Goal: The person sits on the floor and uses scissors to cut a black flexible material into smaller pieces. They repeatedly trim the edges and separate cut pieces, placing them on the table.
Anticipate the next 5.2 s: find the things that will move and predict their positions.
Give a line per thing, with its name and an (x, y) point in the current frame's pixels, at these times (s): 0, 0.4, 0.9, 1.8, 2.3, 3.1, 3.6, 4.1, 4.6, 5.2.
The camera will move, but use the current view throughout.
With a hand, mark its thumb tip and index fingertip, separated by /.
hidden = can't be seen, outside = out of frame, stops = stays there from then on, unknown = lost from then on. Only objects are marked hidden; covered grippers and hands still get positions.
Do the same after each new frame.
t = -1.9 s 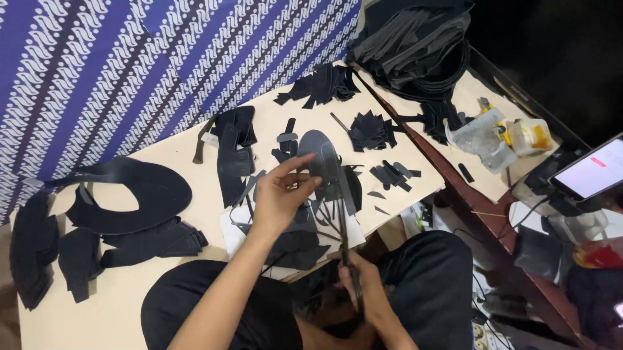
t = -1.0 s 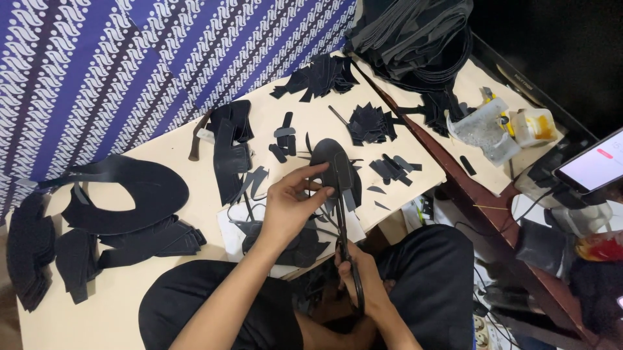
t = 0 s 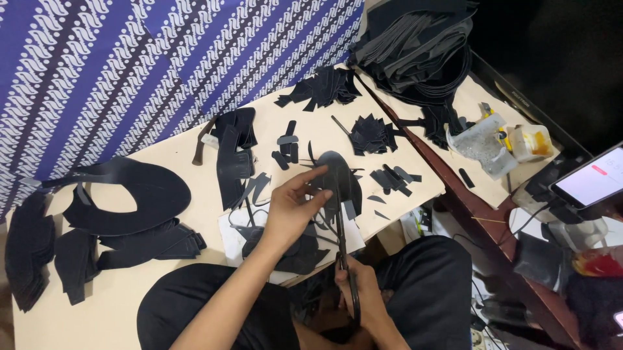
black oval material piece: (332, 181) (345, 194) (340, 197) (338, 197) (326, 195) (310, 194) (324, 189) (325, 185) (328, 182) (330, 183)
left hand: (329, 192)/(327, 169) (344, 208)/(342, 180) (342, 198)/(326, 212) (340, 203)/(335, 214) (335, 198)/(326, 206) (328, 199)/(322, 187) (336, 198)/(332, 190) (334, 200)/(329, 190) (330, 196)/(327, 181) (329, 196)/(328, 179)
right hand: (333, 261)/(340, 280) (352, 262)/(345, 277) (345, 265)/(339, 278) (356, 263)/(341, 280) (356, 266)/(342, 283) (351, 267)/(345, 291) (347, 260)/(339, 284) (335, 254)/(330, 270) (343, 261)/(336, 281) (340, 262)/(340, 283)

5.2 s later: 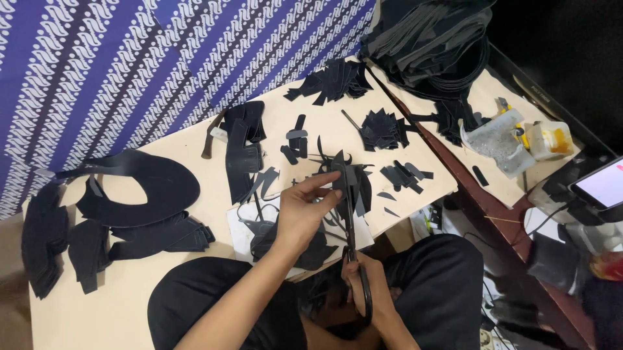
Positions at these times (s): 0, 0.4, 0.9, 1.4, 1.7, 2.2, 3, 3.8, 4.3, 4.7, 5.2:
large black scissors: (352, 248) (351, 249) (358, 243) (352, 245) (354, 244) (353, 245) (353, 246) (351, 238) (350, 237) (370, 235) (384, 233)
black oval material piece: (340, 179) (340, 178) (347, 190) (338, 205) (337, 209) (331, 204) (324, 197) (322, 184) (296, 168) (289, 149) hidden
left hand: (338, 192)/(338, 175) (339, 192)/(337, 170) (349, 203)/(349, 180) (342, 190)/(341, 199) (346, 196)/(341, 206) (341, 191)/(340, 198) (342, 191)/(340, 199) (337, 189)/(331, 200) (311, 178)/(306, 178) (297, 153)/(292, 153) (331, 226)/(336, 202)
right hand: (349, 260)/(348, 280) (346, 256)/(350, 279) (357, 251)/(353, 270) (352, 262)/(345, 274) (356, 259)/(341, 271) (357, 262)/(344, 276) (354, 261)/(344, 278) (358, 253)/(345, 271) (349, 242)/(354, 269) (370, 241)/(369, 268) (373, 242)/(375, 253)

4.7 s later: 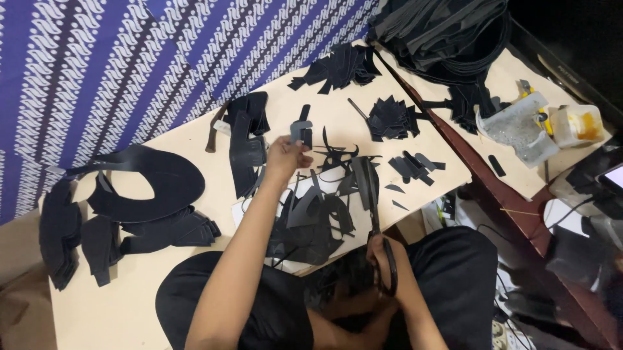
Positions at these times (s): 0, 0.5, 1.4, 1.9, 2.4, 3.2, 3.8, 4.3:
large black scissors: (377, 228) (391, 227) (342, 250) (355, 240) (353, 239) (418, 185) (350, 234) (352, 238)
small black material piece: hidden (335, 187) (308, 148) (340, 167) (333, 167) (363, 184) (336, 163) (340, 165)
left hand: (301, 144)/(296, 144) (337, 218)/(342, 193) (312, 161)/(307, 158) (340, 182)/(335, 176) (335, 182)/(330, 175) (354, 208)/(351, 178) (335, 180)/(335, 163) (340, 185)/(339, 167)
right hand: (376, 236)/(375, 262) (379, 236)/(382, 247) (337, 262)/(328, 260) (353, 257)/(344, 257) (345, 257)/(352, 269) (366, 207)/(377, 200) (345, 244)/(332, 246) (347, 256)/(340, 255)

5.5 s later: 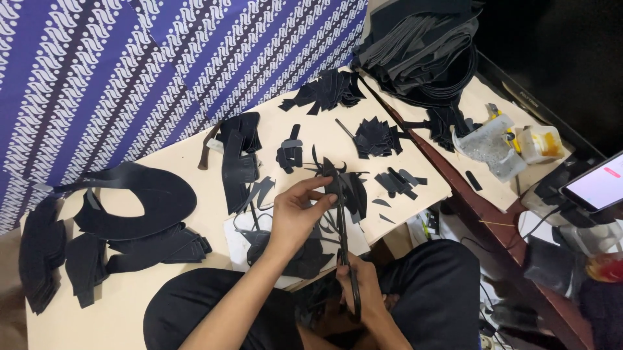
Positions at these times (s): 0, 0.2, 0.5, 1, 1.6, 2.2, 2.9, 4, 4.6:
small black material piece: (331, 181) (332, 181) (341, 193) (322, 191) (327, 202) (330, 202) (328, 201) (317, 191) (328, 193)
left hand: (333, 197)/(331, 181) (335, 198)/(332, 182) (342, 205)/(340, 189) (321, 192)/(321, 186) (335, 197)/(334, 194) (338, 200)/(337, 197) (337, 198)/(337, 196) (328, 191)/(300, 200) (336, 201)/(331, 189)
right hand: (337, 262)/(342, 278) (339, 262)/(338, 273) (348, 257)/(345, 271) (345, 253)/(341, 266) (348, 257)/(329, 244) (350, 255)/(334, 247) (354, 256)/(338, 268) (351, 261)/(346, 279) (347, 260)/(335, 274)

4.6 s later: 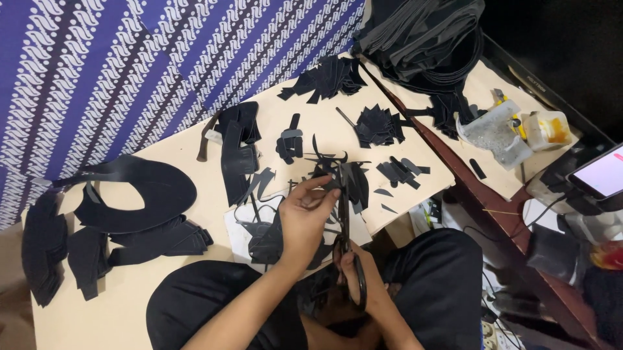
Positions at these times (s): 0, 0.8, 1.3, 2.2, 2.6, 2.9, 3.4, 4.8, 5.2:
small black material piece: (328, 184) (331, 177) (332, 176) (337, 192) (335, 202) (330, 203) (324, 195) (317, 180) (308, 173)
left hand: (336, 192)/(331, 180) (332, 188)/(329, 172) (332, 189)/(329, 170) (335, 185)/(331, 180) (340, 192)/(338, 202) (336, 188)/(336, 196) (331, 184)/(333, 193) (330, 187)/(327, 197) (318, 182)/(316, 177)
right hand: (348, 251)/(336, 265) (348, 255)/(344, 269) (345, 253)/(348, 272) (345, 249)/(344, 267) (350, 253)/(335, 264) (351, 252)/(338, 268) (349, 254)/(343, 273) (352, 255)/(344, 274) (351, 253)/(351, 263)

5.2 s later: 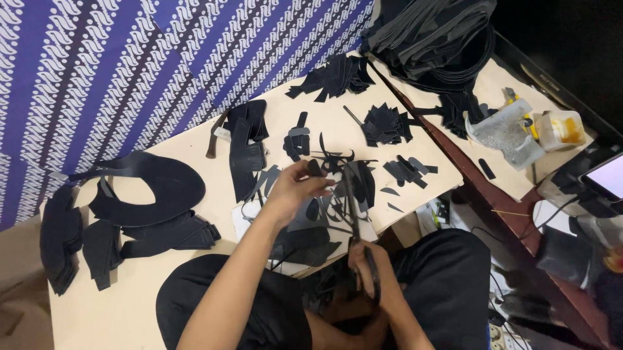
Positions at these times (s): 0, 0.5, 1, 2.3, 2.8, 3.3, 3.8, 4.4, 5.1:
large black scissors: (356, 235) (376, 228) (376, 228) (380, 215) (425, 199) (449, 204) (443, 203) (446, 207) (469, 214)
small black material piece: (314, 170) (293, 144) hidden hidden hidden hidden hidden hidden hidden
bunch of black scraps: (349, 177) (349, 177) (349, 177) (335, 185) (350, 185) (356, 192) (352, 180) (348, 168) (367, 288)
left hand: (324, 178)/(322, 174) (296, 151)/(288, 150) (311, 227)/(293, 199) (307, 186)/(311, 188) (340, 192)/(344, 192) (353, 217)/(355, 218) (359, 194)/(344, 169) (324, 167)/(335, 158) (377, 304)/(396, 288)
right hand: (357, 251)/(357, 261) (376, 236)/(369, 263) (377, 234)/(370, 260) (359, 226)/(356, 231) (385, 214)/(392, 206) (413, 210)/(413, 210) (405, 212)/(405, 215) (413, 214)/(411, 218) (432, 220)/(428, 224)

